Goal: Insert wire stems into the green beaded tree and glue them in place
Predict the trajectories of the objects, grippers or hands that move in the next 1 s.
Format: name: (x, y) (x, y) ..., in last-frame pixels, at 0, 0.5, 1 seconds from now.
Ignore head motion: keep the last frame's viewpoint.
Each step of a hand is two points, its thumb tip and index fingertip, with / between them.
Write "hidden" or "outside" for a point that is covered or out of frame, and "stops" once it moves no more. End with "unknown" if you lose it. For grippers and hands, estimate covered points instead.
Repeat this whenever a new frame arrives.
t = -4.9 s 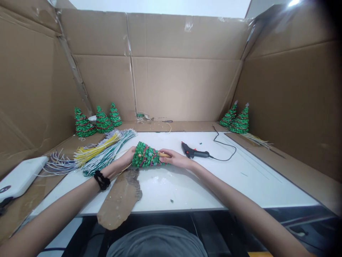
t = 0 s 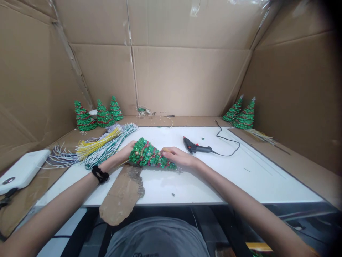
small yellow-handled tool: hidden (165, 155) (157, 162)
right hand: (162, 154)/(168, 159) (161, 159)/(158, 155) (158, 167)/(155, 154)

